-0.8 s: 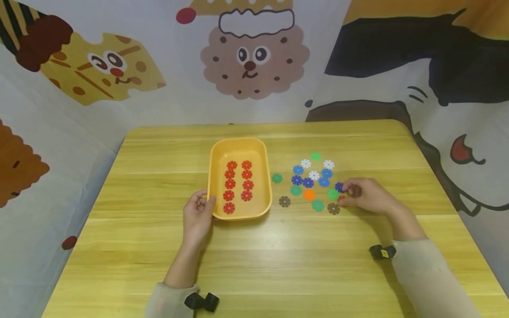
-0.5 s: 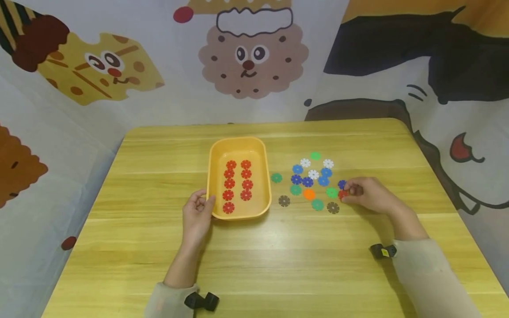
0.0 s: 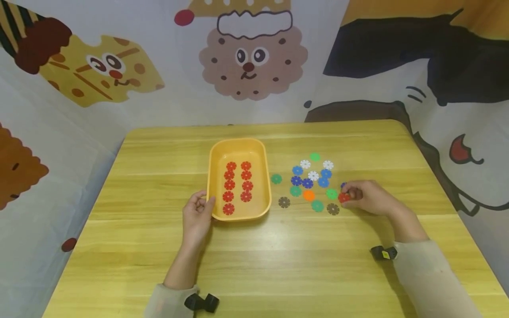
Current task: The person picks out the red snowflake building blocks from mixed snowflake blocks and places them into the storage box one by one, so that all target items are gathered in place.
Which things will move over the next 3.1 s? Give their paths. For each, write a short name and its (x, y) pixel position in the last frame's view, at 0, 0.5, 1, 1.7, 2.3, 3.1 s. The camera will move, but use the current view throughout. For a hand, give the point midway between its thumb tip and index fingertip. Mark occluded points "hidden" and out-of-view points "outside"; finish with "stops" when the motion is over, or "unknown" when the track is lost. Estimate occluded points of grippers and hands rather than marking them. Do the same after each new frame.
red snowflake block: (344, 197) (346, 198) (346, 199) (323, 188) (293, 188) (260, 185)
right hand: (344, 202) (345, 202) (344, 204) (320, 193) (290, 193) (256, 189)

